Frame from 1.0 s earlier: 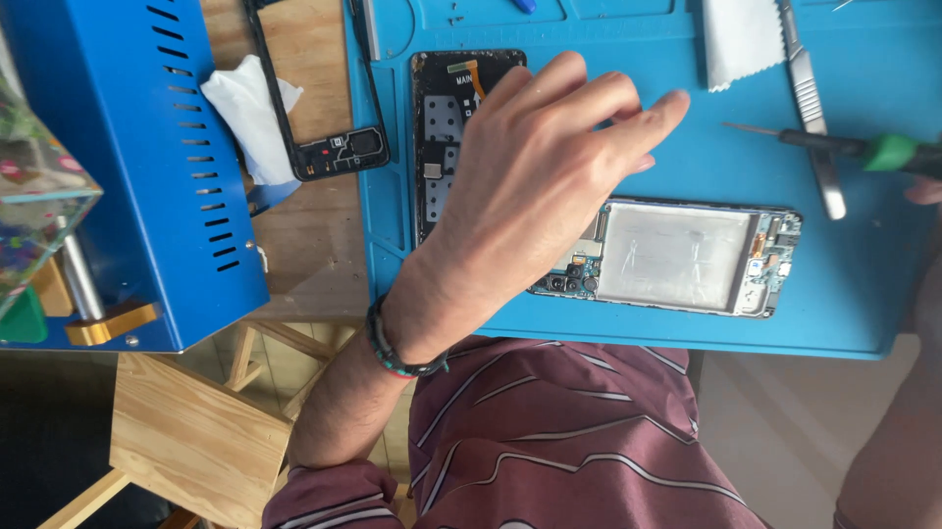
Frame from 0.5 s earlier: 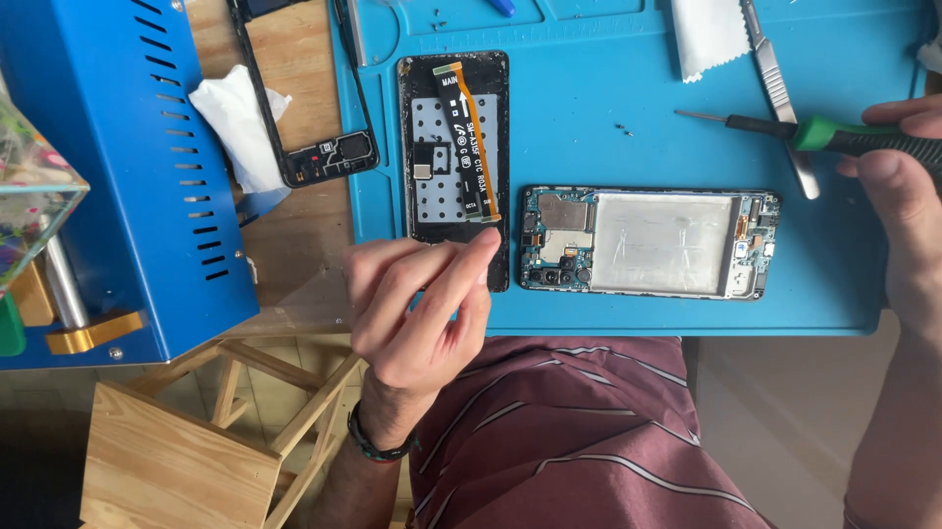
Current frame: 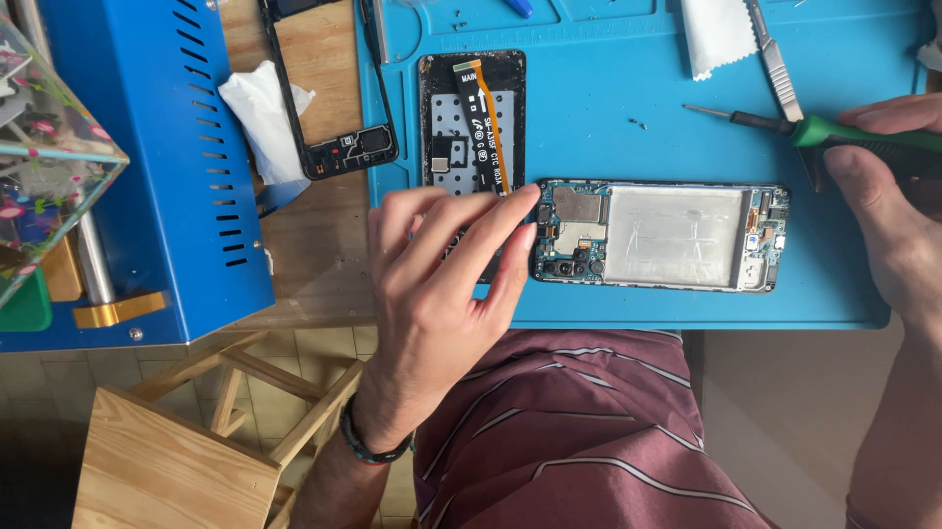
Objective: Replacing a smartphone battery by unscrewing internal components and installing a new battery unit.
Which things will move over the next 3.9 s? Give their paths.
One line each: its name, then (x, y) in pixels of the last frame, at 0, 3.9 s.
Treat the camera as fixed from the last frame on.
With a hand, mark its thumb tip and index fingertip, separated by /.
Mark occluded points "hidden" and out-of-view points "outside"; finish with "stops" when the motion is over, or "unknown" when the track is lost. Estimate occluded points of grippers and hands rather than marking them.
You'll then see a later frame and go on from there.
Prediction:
left hand: (527, 215)/(536, 195) (812, 333)/(780, 238)

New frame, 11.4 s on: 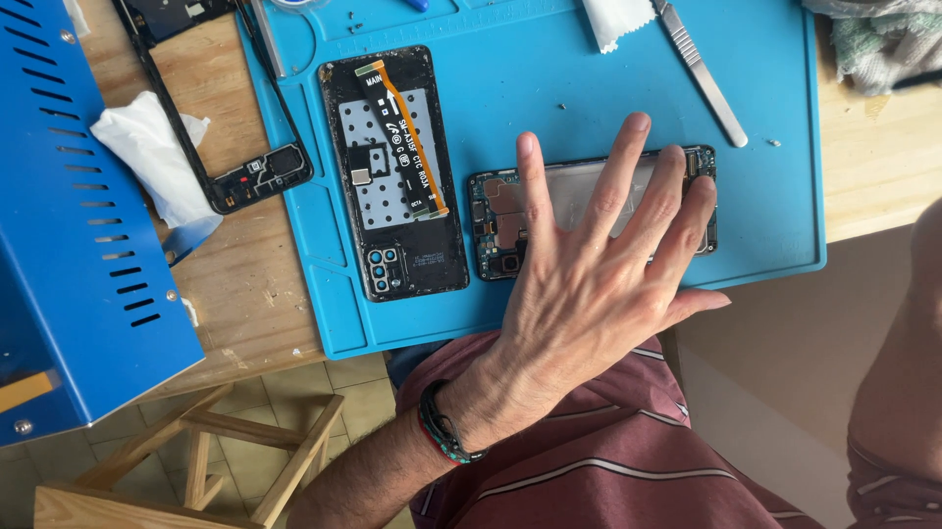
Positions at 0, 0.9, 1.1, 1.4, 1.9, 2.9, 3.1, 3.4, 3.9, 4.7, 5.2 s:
left hand: (732, 295)/(699, 184) (498, 373)/(495, 389) (468, 397)/(465, 368) (441, 391)/(446, 337) (430, 388)/(439, 339) (420, 404)/(432, 361) (430, 396)/(432, 377) outside outside unknown
right hand: (898, 79)/(857, 105) (717, 196)/(712, 161) (729, 197)/(707, 164) (724, 221)/(705, 167) (558, 313)/(545, 285) (762, 179)/(722, 200) (753, 149)/(736, 167) (710, 171)/(719, 150) (396, 95)/(379, 66) outside outside

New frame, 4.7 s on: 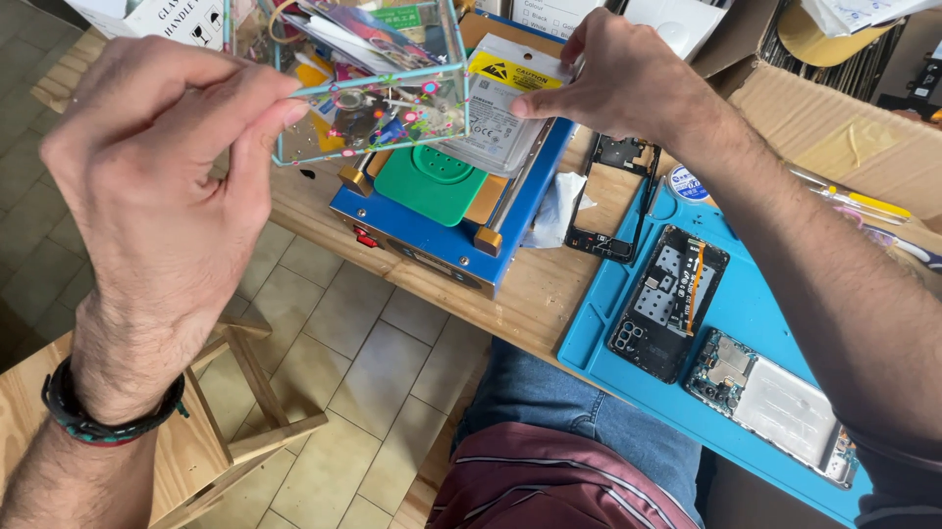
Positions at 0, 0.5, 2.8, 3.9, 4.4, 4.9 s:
decorated glass box with odds and ends: (353, 71) (319, 86) (429, 120) stops
antistatic bag with yellow caution label: (503, 106) (493, 108) outside (699, 510) (698, 510) (708, 508)
left hand: (287, 73)/(288, 88) (268, 106)/(261, 111) (626, 377)/(637, 340) outside (706, 517)/(694, 526) (720, 525)/(689, 528)
right hand: (516, 111)/(574, 76) (513, 88)/(568, 84) outside (700, 524)/outside (707, 517)/outside outside

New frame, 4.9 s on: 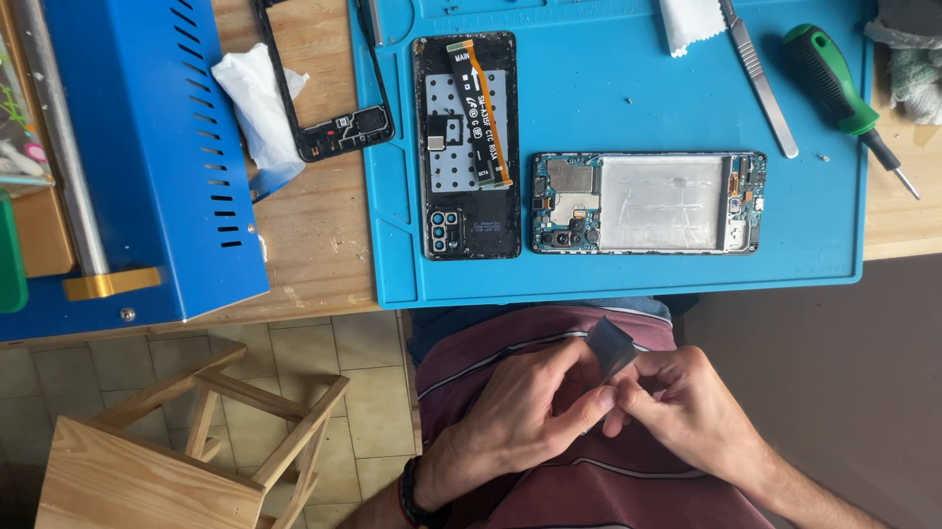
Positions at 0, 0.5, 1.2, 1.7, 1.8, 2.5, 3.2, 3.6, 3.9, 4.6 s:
antistatic bag with yellow caution label: (611, 357) (592, 368) (586, 370) (610, 428) (614, 426) (605, 419) (636, 320) (646, 300) (649, 268) (664, 269)
white Samsung battery: hidden hidden hidden hidden hidden hidden (668, 321) (681, 293) (686, 266) (668, 267)
left hand: (610, 391)/(592, 397) (583, 405)/(563, 421) (563, 387)/(569, 371) (560, 423)/(574, 412) (569, 423)/(582, 413) (565, 417)/(581, 404) (538, 315)/(505, 342) (575, 328)/(593, 297) (588, 297)/(602, 268) (571, 307)/(578, 298)
right hand: (613, 382)/(609, 426) (608, 403)/(616, 433) (589, 404)/(594, 448) (757, 228)/(759, 190) (750, 227)/(754, 186) (765, 254)/(767, 190) (689, 342)/(713, 330) (721, 292)/(762, 267) (762, 254)/(750, 277) (790, 237)/(762, 197)

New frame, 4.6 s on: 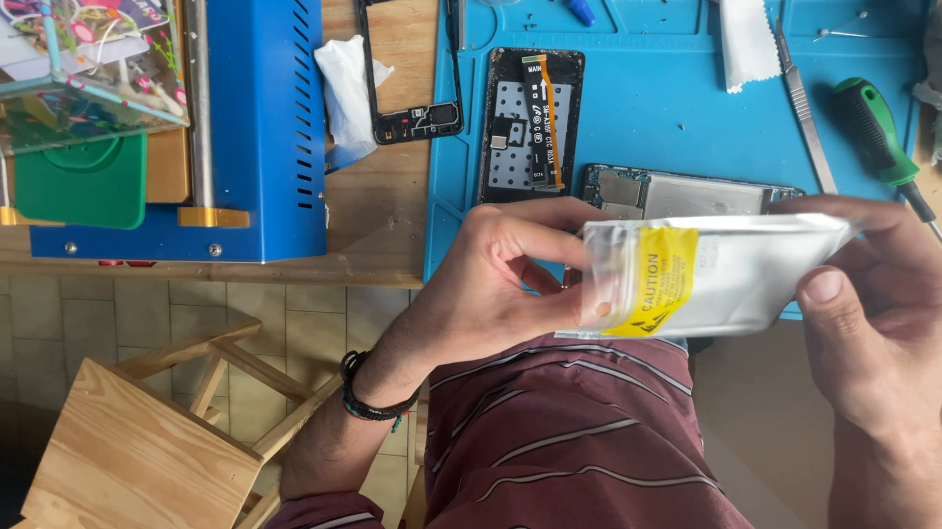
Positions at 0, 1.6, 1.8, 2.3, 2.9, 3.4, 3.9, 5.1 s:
antistatic bag with yellow caution label: (704, 275) (802, 77) stops
white Samsung battery: (706, 275) (622, 222) (647, 230) (717, 253) (716, 258) (719, 299) (745, 270) (774, 272)
left hand: (618, 293)/(623, 288) (574, 178)/(588, 202) (624, 169)/(640, 191) (664, 251)/(671, 236) (647, 225)/(649, 225) (675, 237)/(668, 247) (650, 232)/(671, 208) (692, 266)/(691, 238)
right hand: (824, 263)/(800, 227) (844, 172)/(850, 110) (697, 238)/(696, 210) (760, 268)/(765, 251) (760, 269)/(770, 249) (713, 274)/(740, 215) (738, 282)/(739, 251) (751, 271)/(760, 268)

